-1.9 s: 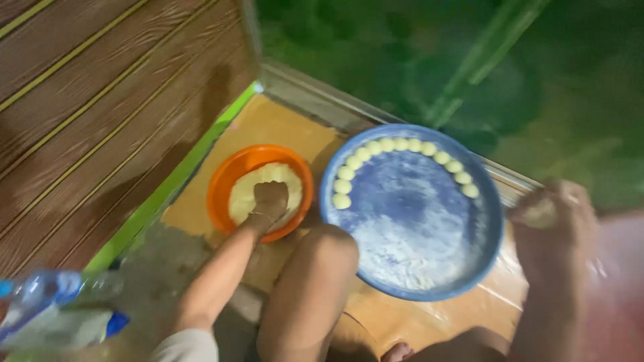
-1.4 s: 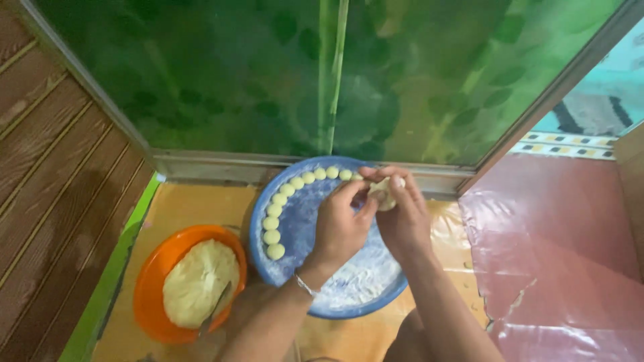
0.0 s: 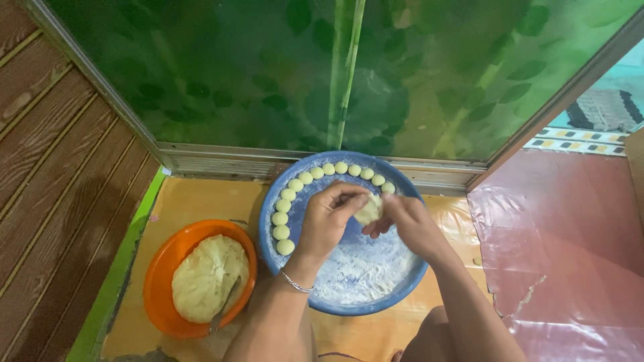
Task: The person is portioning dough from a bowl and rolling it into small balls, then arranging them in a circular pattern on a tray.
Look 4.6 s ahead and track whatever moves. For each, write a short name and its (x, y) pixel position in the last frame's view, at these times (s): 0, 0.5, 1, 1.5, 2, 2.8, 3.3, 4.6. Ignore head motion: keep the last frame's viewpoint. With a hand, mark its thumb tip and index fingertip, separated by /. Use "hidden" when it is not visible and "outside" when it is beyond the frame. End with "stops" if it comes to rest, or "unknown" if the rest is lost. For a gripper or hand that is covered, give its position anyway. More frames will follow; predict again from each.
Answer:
piece of pale dough: (368, 209) (370, 220) (377, 212) (375, 207) (383, 200) (370, 204) (370, 201) (371, 208)
left hand: (368, 198)/(370, 192) (369, 201)/(377, 201) (372, 197)/(372, 177) (384, 211)/(382, 186) (389, 212)/(381, 188) (364, 193)/(368, 194) (365, 190)/(359, 172) (374, 196)/(374, 203)
right hand: (389, 194)/(370, 223) (375, 203)/(375, 241) (381, 193)/(383, 245) (390, 193)/(388, 238) (394, 186)/(388, 231) (368, 211)/(375, 235) (379, 202)/(380, 228) (395, 186)/(381, 218)

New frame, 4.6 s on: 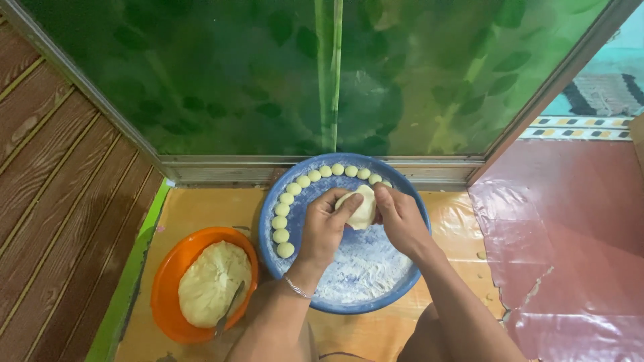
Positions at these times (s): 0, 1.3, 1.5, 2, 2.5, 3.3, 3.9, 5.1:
left hand: (360, 195)/(361, 202) (353, 191)/(355, 193) (353, 189)/(354, 195) (357, 193)/(355, 199) (357, 194)/(359, 193) (347, 186)/(347, 189) (376, 208)/(371, 197) (351, 190)/(350, 192)
right hand: (380, 185)/(371, 216) (368, 191)/(362, 192) (370, 191)/(357, 191) (380, 187)/(361, 188) (382, 184)/(364, 194) (372, 189)/(366, 208) (385, 181)/(378, 187) (376, 186)/(358, 188)

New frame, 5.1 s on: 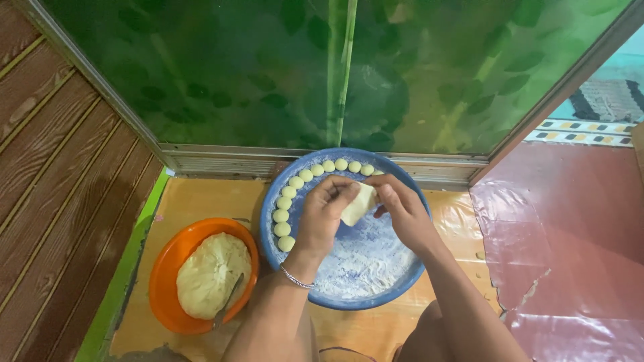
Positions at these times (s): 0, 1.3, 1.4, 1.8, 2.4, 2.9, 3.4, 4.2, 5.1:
piece of pale dough: (358, 203) (369, 204) (369, 204) (372, 202) (379, 201) (370, 200) (372, 210) (367, 212) (368, 206)
left hand: (359, 186)/(357, 188) (367, 189)/(366, 182) (366, 193)/(367, 189) (368, 199)/(357, 176) (372, 194)/(378, 194) (353, 182)/(355, 185) (362, 186)/(368, 196) (363, 186)/(363, 202) (360, 183)/(363, 197)
right hand: (384, 183)/(365, 184) (380, 186)/(375, 194) (390, 183)/(374, 191) (382, 186)/(377, 192) (386, 184)/(382, 181) (380, 182)/(378, 188) (379, 184)/(376, 189) (389, 179)/(379, 205) (396, 177)/(374, 183)

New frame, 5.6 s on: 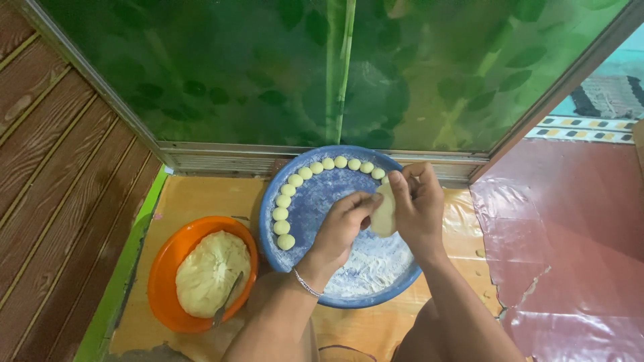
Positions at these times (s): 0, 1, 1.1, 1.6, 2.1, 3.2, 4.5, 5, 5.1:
piece of pale dough: (383, 209) (367, 210) (361, 214) (361, 212) (358, 214) (364, 218) (367, 212) (367, 210) (362, 217)
left hand: (381, 193)/(383, 208) (358, 182)/(361, 203) (361, 183)/(363, 202) (363, 184)/(364, 198) (366, 190)/(367, 195) (361, 186)/(354, 180) (360, 185)/(368, 195) (365, 186)/(371, 203) (359, 182)/(367, 199)
right hand: (396, 174)/(398, 181) (399, 175)/(376, 192) (398, 175)/(371, 188) (391, 180)/(368, 187) (375, 194)/(367, 196) (372, 193)/(369, 195) (384, 179)/(373, 204) (394, 176)/(367, 189) (372, 189)/(371, 206)

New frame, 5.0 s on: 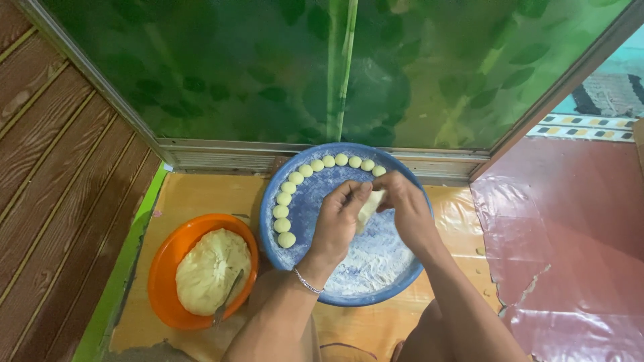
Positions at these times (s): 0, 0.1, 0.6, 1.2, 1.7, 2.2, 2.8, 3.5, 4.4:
left hand: (367, 184)/(372, 201) (361, 180)/(368, 197) (355, 177)/(362, 199) (346, 172)/(354, 184) (351, 175)/(349, 173) (357, 180)/(347, 167) (361, 183)/(349, 169) (370, 191)/(361, 181) (355, 179)/(360, 192)
right hand: (396, 175)/(369, 188) (373, 188)/(373, 204) (372, 189)/(368, 194) (363, 193)/(367, 194) (370, 191)/(373, 195) (371, 194)/(370, 194) (387, 181)/(383, 181) (399, 177)/(379, 175) (380, 182)/(380, 196)

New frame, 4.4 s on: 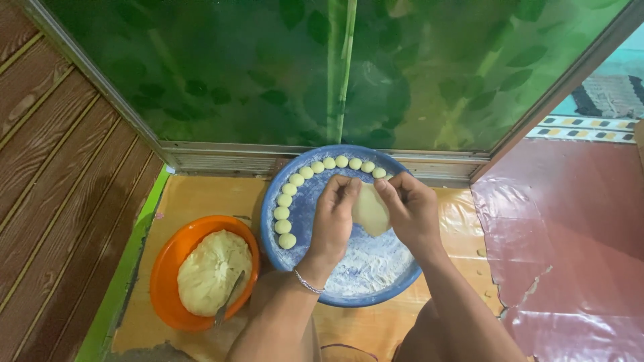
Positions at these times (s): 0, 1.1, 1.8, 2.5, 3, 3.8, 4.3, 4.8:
piece of pale dough: (370, 209) (369, 219) (358, 219) (381, 203) (378, 219) (365, 221) (369, 210) (364, 198)
left hand: (355, 180)/(361, 192) (358, 180)/(360, 205) (353, 182)/(350, 174) (381, 201)/(377, 202) (377, 192)/(381, 209) (361, 184)/(362, 203) (368, 190)/(369, 193) (360, 187)/(342, 171)
right hand: (380, 183)/(380, 197) (376, 186)/(373, 191) (365, 197)/(356, 203) (402, 175)/(383, 184) (386, 184)/(389, 199) (364, 201)/(373, 216) (392, 179)/(380, 191) (379, 188)/(375, 186)

